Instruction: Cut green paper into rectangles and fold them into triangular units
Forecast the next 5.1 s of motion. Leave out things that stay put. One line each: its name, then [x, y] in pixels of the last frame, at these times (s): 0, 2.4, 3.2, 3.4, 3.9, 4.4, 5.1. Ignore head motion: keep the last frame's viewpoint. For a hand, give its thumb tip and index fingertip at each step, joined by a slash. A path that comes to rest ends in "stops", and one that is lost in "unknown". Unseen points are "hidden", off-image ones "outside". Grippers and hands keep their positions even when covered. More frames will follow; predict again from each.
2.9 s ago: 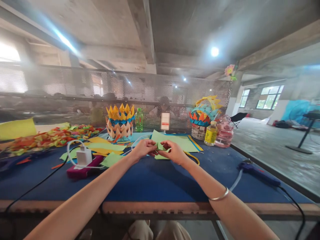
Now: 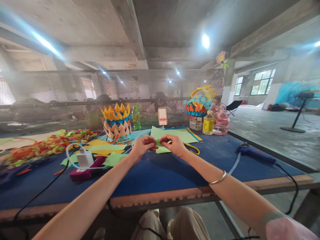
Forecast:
small folded green paper unit: hidden [157, 143] [157, 144] [158, 150] [160, 161] stops

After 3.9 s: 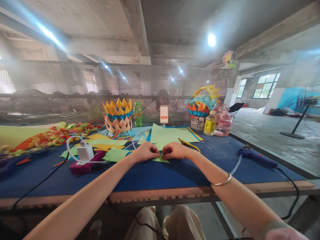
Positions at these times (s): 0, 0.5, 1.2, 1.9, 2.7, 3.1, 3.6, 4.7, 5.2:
small folded green paper unit: [161, 158] [160, 158] [160, 154] [160, 148] [161, 147] [160, 148] [159, 148] [159, 149] [161, 151]
left hand: [161, 156]/[161, 153] [161, 158]/[162, 154] [156, 154]/[157, 161] [155, 151]/[158, 158] [155, 151]/[161, 155] [157, 153]/[163, 159] [155, 150]/[162, 156] [149, 157]/[160, 158] [150, 157]/[159, 160]
right hand: [161, 158]/[160, 155] [161, 159]/[160, 155] [164, 156]/[164, 160] [166, 154]/[165, 161] [166, 153]/[168, 162] [166, 152]/[168, 161] [167, 152]/[167, 161] [166, 153]/[163, 158] [169, 155]/[167, 161]

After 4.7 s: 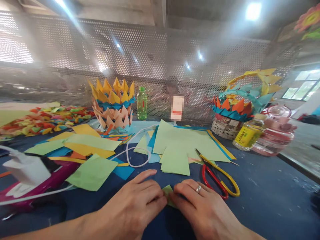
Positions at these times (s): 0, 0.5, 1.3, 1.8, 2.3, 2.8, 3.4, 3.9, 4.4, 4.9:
small folded green paper unit: [169, 195] [171, 196] [171, 197] [170, 205] [192, 160] [198, 149] stops
green paper rectangle: hidden hidden hidden hidden hidden hidden hidden hidden [175, 172] [176, 164]
stack of green paper rectangles: [175, 161] [175, 161] [175, 161] [175, 161] [175, 161] [175, 161] [175, 161] [174, 173] [172, 182] [172, 182]
left hand: [144, 204]/[168, 208] [146, 202]/[165, 209] [146, 204]/[162, 215] [150, 189]/[159, 203] [144, 173]/[160, 180] [161, 174]/[163, 162] [166, 184]/[166, 166] [164, 181]/[166, 170] [161, 172]/[169, 167] [158, 172]/[167, 165]
right hand: [181, 199]/[172, 200] [186, 202]/[179, 209] [186, 202]/[179, 209] [172, 195]/[171, 188] [189, 157]/[195, 168] [190, 161]/[185, 157] [209, 160]/[200, 156] [186, 170]/[181, 165] [177, 183]/[179, 172] [186, 173]/[185, 182]

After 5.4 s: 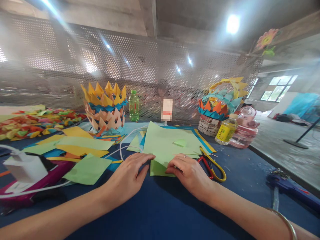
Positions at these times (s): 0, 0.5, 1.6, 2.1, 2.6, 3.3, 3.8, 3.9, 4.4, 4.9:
green paper rectangle: [163, 161] [162, 163] [161, 172] [162, 173] [161, 162] [161, 171] [161, 174] stops
left hand: [147, 164]/[154, 157] [146, 165]/[154, 158] [153, 172]/[150, 153] [152, 176]/[164, 165] [151, 169]/[160, 167] [157, 170]/[153, 155] [158, 175]/[154, 180] [158, 174]/[153, 180] [160, 172]/[155, 180] [158, 175]/[154, 184]
right hand: [167, 169]/[170, 173] [170, 168]/[171, 173] [173, 177]/[171, 183] [173, 180]/[173, 189] [167, 172]/[173, 153] [165, 175]/[166, 178] [164, 175]/[166, 181] [164, 174]/[167, 181] [165, 172]/[169, 183] [162, 181]/[163, 184]

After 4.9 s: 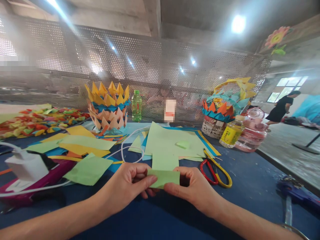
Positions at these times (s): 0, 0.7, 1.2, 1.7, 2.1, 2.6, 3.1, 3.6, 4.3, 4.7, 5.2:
green paper rectangle: [163, 179] [165, 185] [164, 181] [162, 175] [164, 171] [163, 170] [163, 169] [163, 169] [162, 168] [161, 173] [162, 188]
left hand: [159, 178]/[155, 187] [162, 195]/[162, 195] [159, 188]/[156, 200] [158, 184]/[153, 196] [158, 179]/[143, 187] [155, 177]/[143, 184] [153, 174]/[141, 184] [154, 171]/[141, 181] [150, 160]/[152, 167] [155, 174]/[153, 169] [153, 181]/[157, 186]
right hand: [164, 185]/[164, 188] [165, 193]/[174, 203] [164, 189]/[170, 199] [165, 184]/[172, 187] [168, 179]/[177, 184] [169, 176]/[178, 182] [172, 174]/[179, 182] [170, 173]/[181, 180] [171, 174]/[178, 181] [170, 179]/[172, 166] [175, 184]/[167, 189]

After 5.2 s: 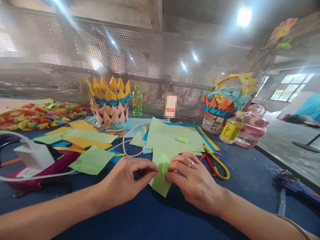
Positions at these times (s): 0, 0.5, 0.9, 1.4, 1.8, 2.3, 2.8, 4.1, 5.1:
left hand: [154, 171]/[157, 175] [154, 175]/[153, 185] [154, 192]/[154, 201] [152, 200]/[151, 209] [151, 200]/[150, 209] [154, 201]/[162, 201] [156, 201]/[169, 197] [160, 198]/[165, 203] [154, 177]/[152, 170]
right hand: [174, 174]/[167, 178] [169, 186]/[167, 190] [168, 190]/[169, 192] [164, 183]/[171, 188] [164, 182]/[170, 187] [165, 183]/[170, 185] [168, 185]/[169, 179] [169, 189]/[168, 176] [187, 171]/[171, 164]

